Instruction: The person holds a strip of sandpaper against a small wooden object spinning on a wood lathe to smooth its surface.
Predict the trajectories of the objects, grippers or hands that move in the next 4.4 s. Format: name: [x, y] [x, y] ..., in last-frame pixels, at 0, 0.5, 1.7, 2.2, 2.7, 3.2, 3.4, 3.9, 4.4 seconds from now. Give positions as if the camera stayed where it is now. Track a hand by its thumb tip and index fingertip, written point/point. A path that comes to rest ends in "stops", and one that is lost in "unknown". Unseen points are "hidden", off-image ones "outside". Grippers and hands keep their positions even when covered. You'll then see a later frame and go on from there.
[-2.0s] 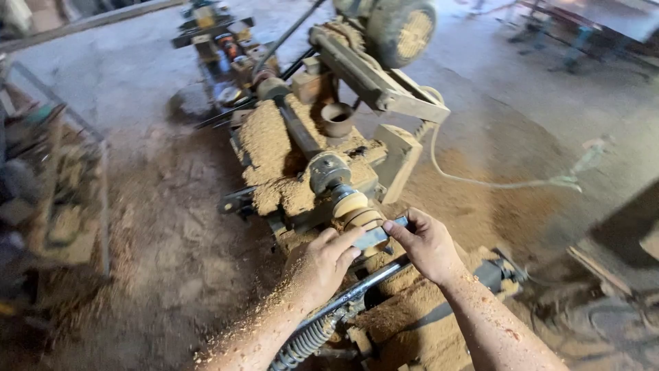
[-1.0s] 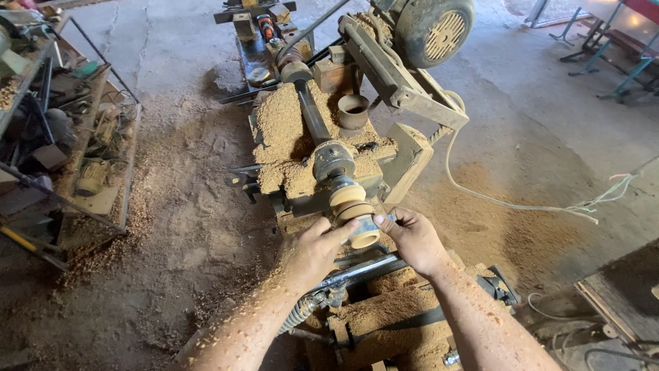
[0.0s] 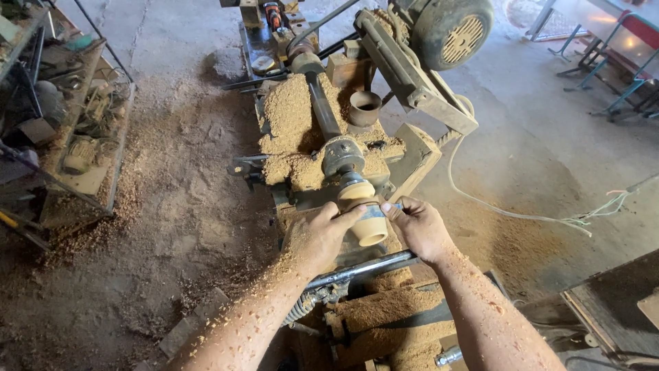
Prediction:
blue-grey sandpaper strip: [373, 211] [368, 206] [373, 226] [377, 237] [376, 230] [375, 231] [377, 236] [374, 230] [370, 219]
left hand: [347, 226]/[363, 215] [347, 220]/[360, 207] [348, 235]/[366, 225] [350, 239]/[371, 228] [346, 236]/[367, 224] [346, 237]/[367, 226] [353, 243]/[371, 238] [349, 236]/[367, 226] [344, 234]/[358, 216]
right hand: [378, 201]/[389, 220] [374, 198]/[382, 216] [378, 223]/[391, 243] [384, 231]/[396, 244] [380, 221]/[393, 241] [381, 225]/[392, 241] [384, 228]/[393, 240] [382, 225]/[391, 241] [376, 216]/[387, 234]

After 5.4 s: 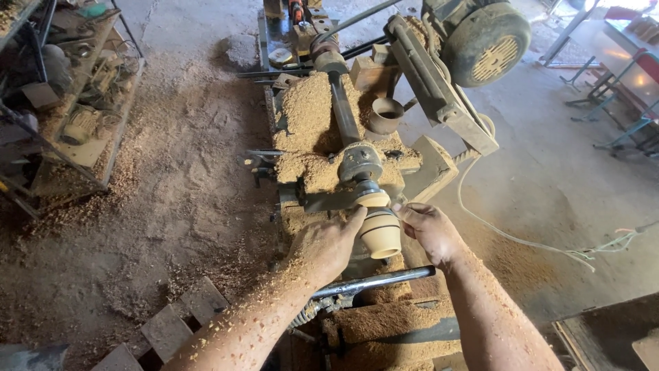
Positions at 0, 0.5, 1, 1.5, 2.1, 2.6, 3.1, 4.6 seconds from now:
blue-grey sandpaper strip: [380, 212] [379, 211] [379, 213] [389, 232] [384, 214] [371, 198] [372, 195] [366, 197]
left hand: [343, 239]/[365, 211] [342, 240]/[364, 211] [340, 240]/[368, 209] [354, 246]/[382, 227] [365, 232]/[374, 209] [347, 208]/[345, 208] [355, 195]/[346, 198] [354, 197]/[333, 196]
right hand: [392, 204]/[402, 223] [388, 200]/[397, 224] [384, 205]/[396, 227] [399, 231]/[409, 246] [398, 208]/[407, 223] [386, 198]/[403, 205] [385, 182]/[393, 203] [387, 199]/[399, 206]

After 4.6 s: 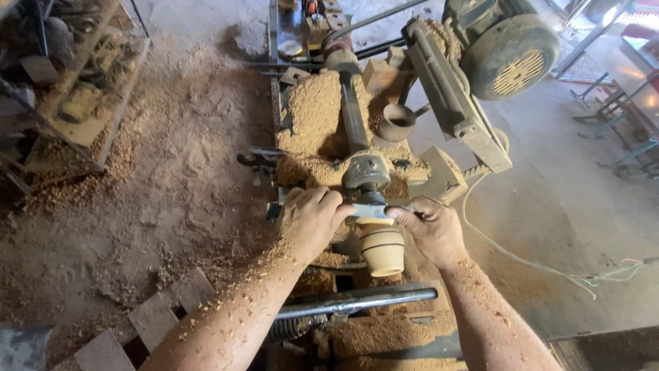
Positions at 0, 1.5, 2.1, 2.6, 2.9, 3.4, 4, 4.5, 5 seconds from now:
blue-grey sandpaper strip: [370, 211] [375, 215] [376, 213] [383, 215] [383, 213] [382, 213] [378, 206] [370, 214] [372, 211]
left hand: [356, 212]/[334, 209] [368, 220]/[350, 215] [366, 217]/[350, 218] [373, 224]/[356, 224] [372, 222]/[353, 222] [369, 222]/[352, 225] [364, 214]/[346, 211] [358, 218]/[339, 213] [361, 214]/[342, 211]
right hand: [392, 215]/[403, 223] [390, 218]/[408, 219] [390, 215]/[407, 223] [405, 210]/[417, 217] [405, 206]/[419, 215] [402, 206]/[416, 216] [398, 195]/[408, 211] [386, 209]/[394, 224] [388, 204]/[397, 219]

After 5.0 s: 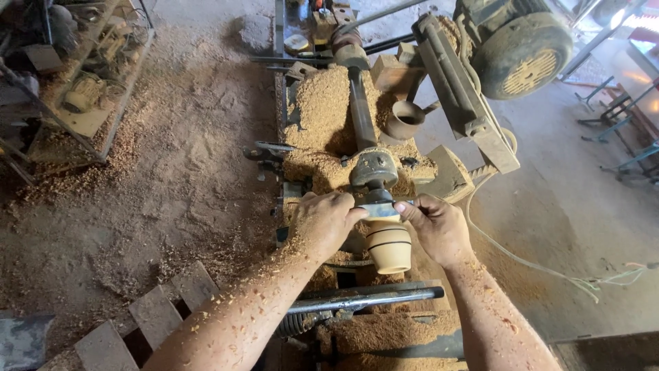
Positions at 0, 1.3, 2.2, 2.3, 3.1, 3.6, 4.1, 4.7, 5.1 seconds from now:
right hand: [397, 204]/[405, 219] [413, 209]/[409, 214] [394, 211]/[414, 225] [399, 214]/[418, 227] [396, 207]/[409, 224] [395, 196]/[397, 213] [394, 194]/[395, 214] [393, 199]/[397, 221] [401, 206]/[411, 220]

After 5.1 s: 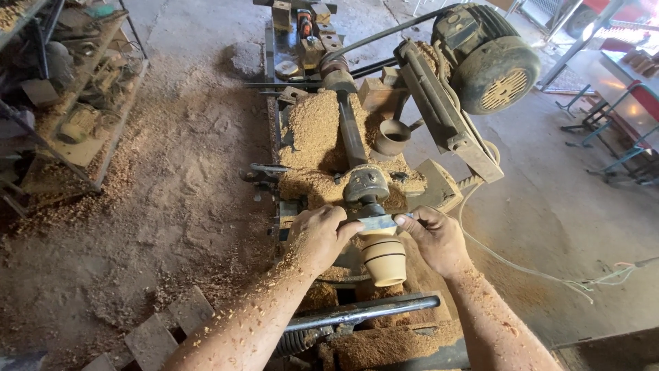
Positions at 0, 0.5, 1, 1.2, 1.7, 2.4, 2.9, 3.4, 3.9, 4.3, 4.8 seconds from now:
blue-grey sandpaper strip: [377, 223] [378, 226] [375, 220] [375, 227] [376, 228] [389, 237] [386, 237] [387, 236] [386, 241] [385, 239] [389, 246]
left hand: [359, 225]/[343, 220] [365, 226]/[350, 228] [363, 223]/[343, 224] [368, 233]/[349, 230] [367, 232]/[352, 235] [361, 251]/[378, 235] [358, 258]/[377, 239] [359, 257]/[378, 236] [358, 263]/[371, 241] [350, 273]/[367, 241] [357, 270]/[369, 241]
right hand: [396, 218]/[406, 231] [392, 225]/[407, 234] [392, 219]/[409, 226] [396, 229]/[410, 235] [390, 228]/[406, 230] [400, 244]/[400, 239] [404, 242]/[393, 237] [405, 240]/[391, 234] [412, 252]/[398, 241] [414, 248]/[400, 236] [412, 251]/[404, 242]

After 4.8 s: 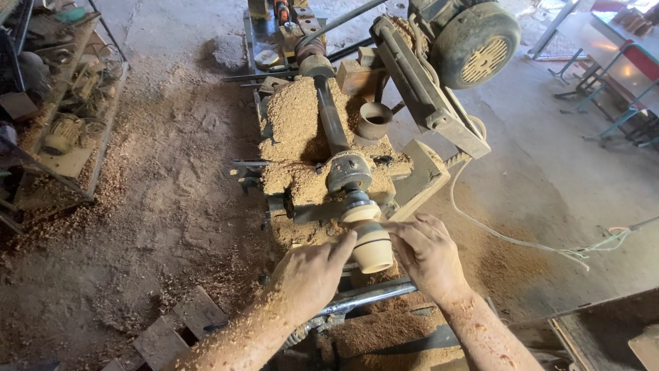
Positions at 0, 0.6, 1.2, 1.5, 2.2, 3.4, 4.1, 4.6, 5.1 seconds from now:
blue-grey sandpaper strip: [370, 233] [371, 234] [383, 247] [378, 238] [381, 252] [386, 261] [395, 265] [373, 275] [365, 276]
left hand: [339, 260]/[349, 230] [326, 271]/[354, 235] [329, 270]/[370, 248] [340, 260]/[358, 226] [333, 271]/[364, 251] [335, 273]/[374, 259] [351, 270]/[356, 258] [346, 281]/[321, 299] [337, 281]/[320, 297]
right hand: [393, 236]/[384, 227] [390, 256]/[388, 235] [385, 288]/[397, 245] [383, 262]/[390, 230] [387, 290]/[397, 250] [392, 296]/[395, 260] [414, 275]/[413, 268] [404, 258]/[414, 283] [393, 264]/[401, 274]

